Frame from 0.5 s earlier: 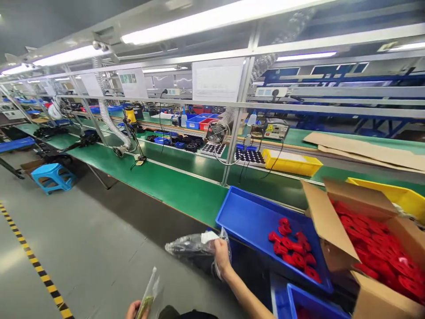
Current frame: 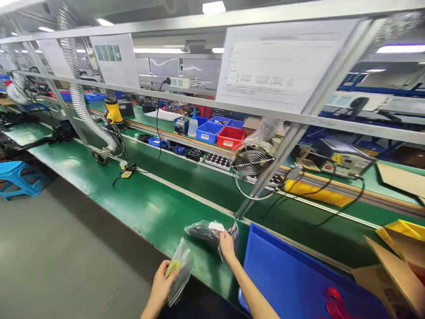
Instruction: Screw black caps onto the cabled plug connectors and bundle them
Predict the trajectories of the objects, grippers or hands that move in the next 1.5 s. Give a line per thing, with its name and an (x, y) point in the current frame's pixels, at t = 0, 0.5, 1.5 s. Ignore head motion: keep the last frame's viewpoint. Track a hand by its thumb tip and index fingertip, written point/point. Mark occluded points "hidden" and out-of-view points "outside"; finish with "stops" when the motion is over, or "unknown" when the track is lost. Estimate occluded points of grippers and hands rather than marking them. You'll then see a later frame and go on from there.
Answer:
clear plastic bag of black parts with white label: (212, 237) (221, 239) (218, 243)
small clear plastic bag with yellow label: (179, 269) (184, 225) (177, 233)
left hand: (178, 271)/(175, 270) (179, 217)/(177, 220) (174, 231)/(173, 231)
right hand: (219, 228)/(219, 234) (234, 232)/(232, 238) (214, 204)/(215, 201)

